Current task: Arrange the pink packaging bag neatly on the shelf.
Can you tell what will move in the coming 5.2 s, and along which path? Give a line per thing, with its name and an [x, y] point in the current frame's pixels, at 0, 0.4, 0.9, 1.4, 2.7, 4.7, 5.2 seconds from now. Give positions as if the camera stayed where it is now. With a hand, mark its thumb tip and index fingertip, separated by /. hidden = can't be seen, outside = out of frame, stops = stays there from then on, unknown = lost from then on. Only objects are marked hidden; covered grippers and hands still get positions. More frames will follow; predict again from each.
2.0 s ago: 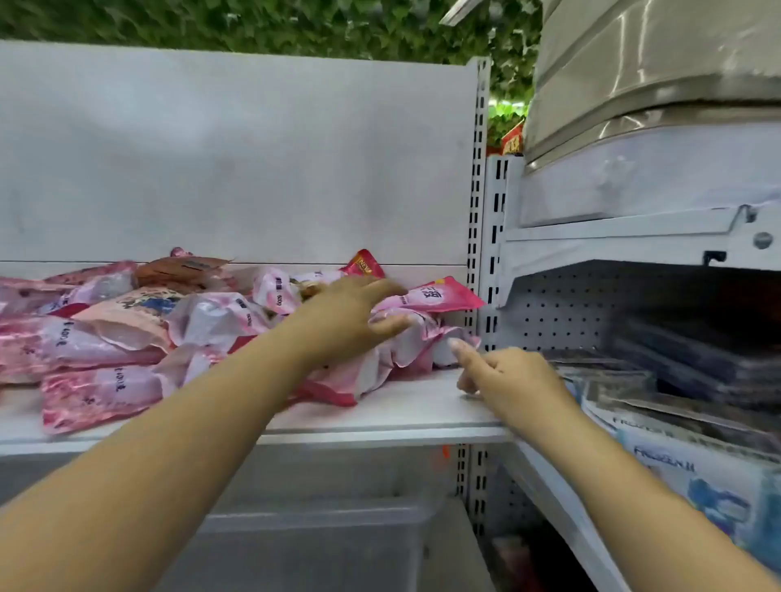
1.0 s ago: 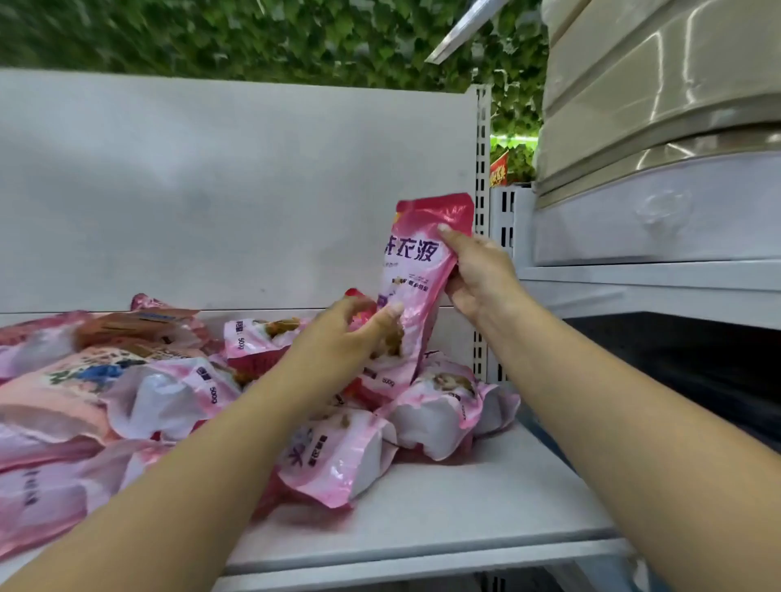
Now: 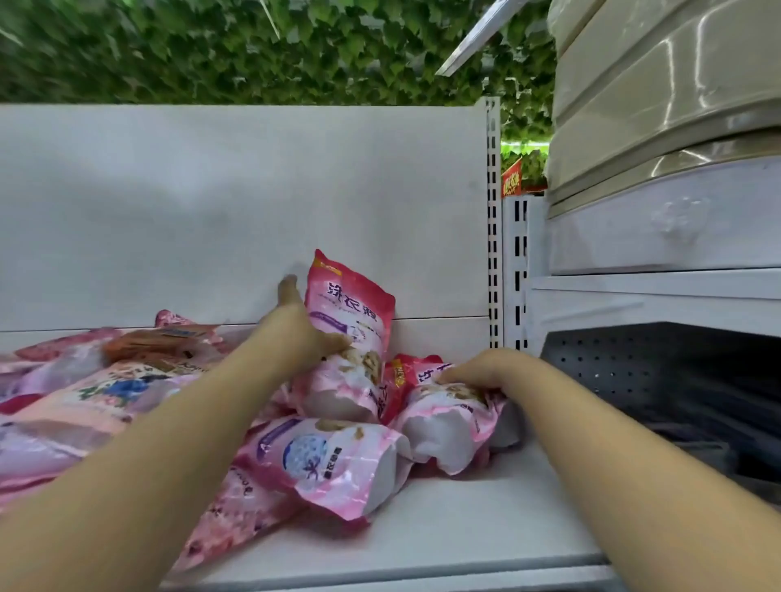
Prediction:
pink detergent pouch with baby picture: [345, 336] [366, 373] [394, 371] [421, 369] [435, 363] hidden hidden
pink detergent pouch with baby picture: [445, 415] [456, 386] [436, 363] [376, 364] [436, 414] [284, 373] [285, 371]
pink detergent pouch with baby picture: [506, 425] [500, 425] [491, 425] [483, 424] [527, 357] [441, 362] [457, 361]
left hand: [345, 334]/[295, 270] [377, 345]/[340, 382] [454, 358]/[442, 357] [378, 362]/[367, 348] [448, 382]/[416, 390] [297, 329]/[279, 338] [295, 348]/[264, 319]
right hand: [432, 376]/[462, 391] [446, 327]/[456, 294] [438, 289]/[441, 267] [463, 397]/[497, 412] [533, 363]/[512, 346] [462, 393]/[476, 404] [462, 324]/[469, 330]

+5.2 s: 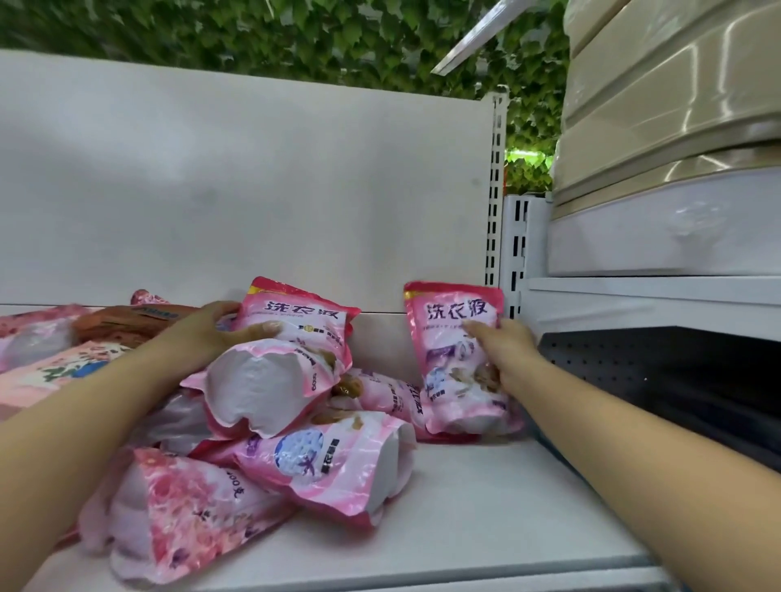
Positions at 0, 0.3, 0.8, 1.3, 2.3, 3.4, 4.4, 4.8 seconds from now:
pink detergent pouch with baby picture: [278, 360] [282, 362] [296, 383] [296, 383] [296, 383] [296, 383] [296, 383] [292, 363]
pink detergent pouch with baby picture: [461, 358] [465, 340] [463, 334] [479, 331] [448, 337] hidden hidden hidden
pink detergent pouch with baby picture: [384, 400] [384, 400] [384, 400] [418, 414] [387, 306] [478, 350] [472, 355] [464, 351]
left hand: [293, 335]/[254, 305] [284, 323]/[257, 306] [400, 280]/[373, 292] [442, 408]/[381, 396] [376, 248]/[353, 273] [443, 250]/[446, 245] [301, 348]/[294, 331] [229, 400]/[216, 344]
right hand: [459, 322]/[465, 327] [478, 302]/[486, 314] [476, 317]/[485, 334] [495, 317]/[497, 328] [452, 304]/[466, 312] [485, 360]/[471, 366] [480, 323]/[518, 274] [261, 391]/[290, 374]

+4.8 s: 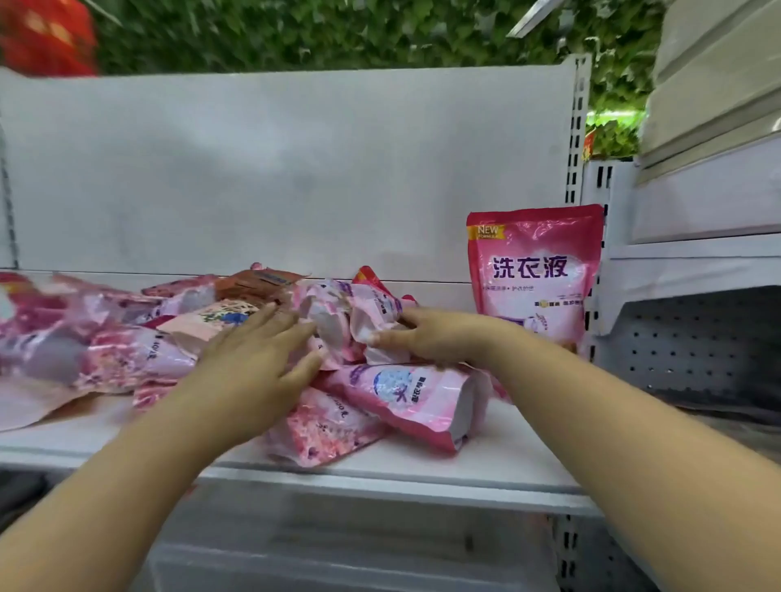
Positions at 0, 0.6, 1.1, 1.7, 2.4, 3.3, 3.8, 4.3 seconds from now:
pink detergent pouch with baby picture: [407, 333] [407, 333] [407, 333] [407, 333] [407, 333] [377, 335] [373, 308] [308, 465]
pink detergent pouch with baby picture: [378, 320] [376, 336] [363, 537] [598, 352] [586, 315] [524, 315] stops
left hand: [337, 339]/[321, 300] [283, 335]/[324, 342] outside/[351, 543] [558, 500]/[526, 417] [588, 401]/[517, 331] [308, 369]/[325, 313] [259, 344]/[321, 306] [250, 464]/[303, 444]
right hand: [357, 338]/[376, 330] [358, 331]/[347, 327] outside [591, 310]/[573, 321] [612, 276]/[605, 300] [343, 295]/[372, 328] [372, 257]/[360, 284] outside/[269, 508]

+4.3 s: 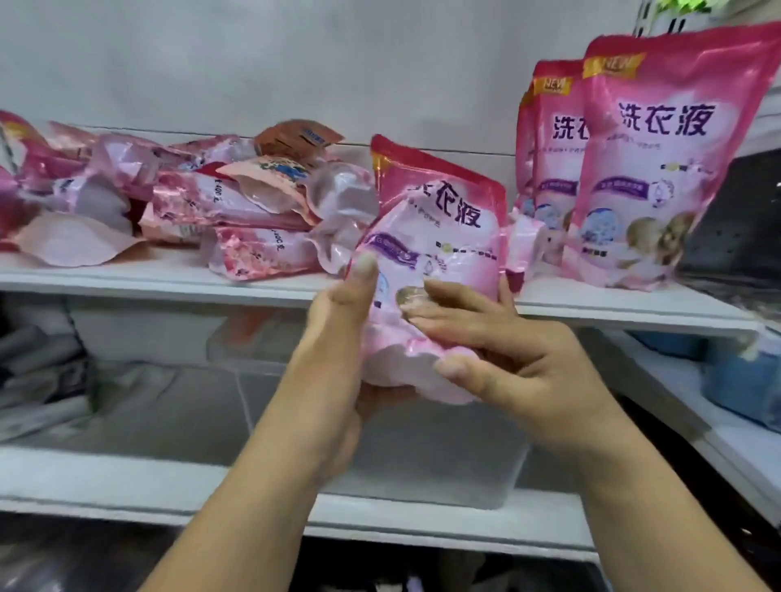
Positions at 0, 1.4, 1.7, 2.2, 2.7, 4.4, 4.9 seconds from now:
pink detergent pouch with baby picture: [430, 269] [671, 167] [671, 165] [685, 170] stops
pink detergent pouch with baby picture: [522, 244] [522, 244] [522, 244] [522, 244] [522, 244] [435, 213] [482, 104]
pink detergent pouch with baby picture: [342, 195] [342, 195] [342, 195] [342, 195] [373, 188] [294, 161] [310, 170]
left hand: [399, 254]/[408, 263] [674, 274]/[634, 209] [671, 264]/[631, 218] [560, 198]/[545, 140] [398, 192]/[376, 167] [329, 80]/[276, 42] unknown
right hand: [433, 357]/[404, 298] [737, 132]/[715, 159] [732, 133]/[711, 171] [636, 134]/[668, 102] [418, 172]/[456, 207] [392, 186]/[430, 199] [521, 63]/[534, 111]

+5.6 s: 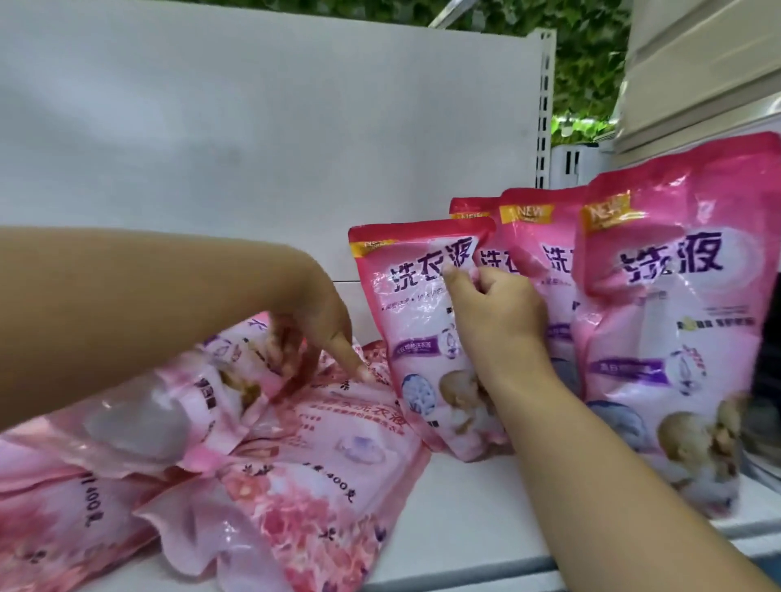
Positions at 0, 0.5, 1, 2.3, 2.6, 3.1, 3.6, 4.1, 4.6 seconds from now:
pink detergent pouch with baby picture: [433, 336] [439, 329] [444, 328] [372, 294] [380, 302] [382, 301] [378, 271] [378, 271] hidden
floral perfumed detergent pouch: [317, 476] [322, 488] [309, 458] [264, 290] [258, 289] [263, 290] [273, 298] [353, 311] [374, 313]
floral perfumed detergent pouch: hidden hidden hidden [164, 194] [168, 194] [174, 187] [198, 189] [204, 239] [191, 229]
left hand: [364, 384]/[336, 368] [386, 397]/[379, 344] [366, 359]/[343, 344] [218, 224]/[195, 215] [217, 226]/[198, 216] [227, 226]/[208, 220] [219, 184]/[216, 221] [210, 179]/[200, 218] [179, 153]/[171, 214]
right hand: [450, 257]/[471, 307] [457, 247]/[480, 298] [468, 246]/[483, 291] [364, 291]/[374, 277] [392, 250]/[394, 268] [386, 272]/[438, 249] [272, 271]/[344, 227] [388, 255]/[382, 264] [392, 269]/[445, 259]

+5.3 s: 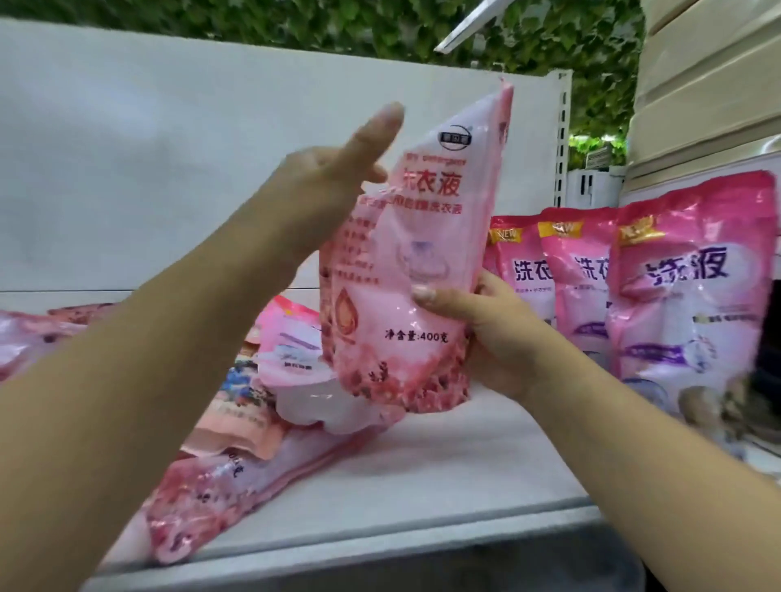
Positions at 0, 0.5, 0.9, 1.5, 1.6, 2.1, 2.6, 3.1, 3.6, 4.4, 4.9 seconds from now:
pink detergent pouch with baby picture: [305, 366] [305, 366] [305, 366] [325, 404] [331, 426] [297, 535] [513, 250] [503, 339] [481, 341] [410, 338] [410, 338]
floral perfumed detergent pouch: [409, 262] [454, 305] [456, 315] [461, 312] [401, 233] stops
small peach pouch with blue flowers: [238, 403] [238, 403] [238, 403] [238, 403] [238, 403] [238, 403] [238, 403] [238, 403] [238, 403] [231, 420] [306, 339]
left hand: [409, 109]/[392, 194] [428, 256]/[432, 244] [377, 248]/[364, 244] [337, 373]/[301, 294] [329, 374]/[296, 258] [309, 586]/[173, 378] [412, 483]/[417, 405] [465, 527]/[416, 507] [478, 538]/[425, 496] outside/[106, 413] outside/[99, 467]
right hand: [412, 303]/[395, 271] [480, 349]/[456, 310] [445, 382]/[460, 327] [446, 379]/[474, 339] [457, 367]/[495, 318] [314, 404]/[296, 414] [523, 194]/[548, 177] [468, 404]/[470, 360] [462, 406]/[495, 325] [191, 360]/[246, 405] [272, 314]/[319, 272]

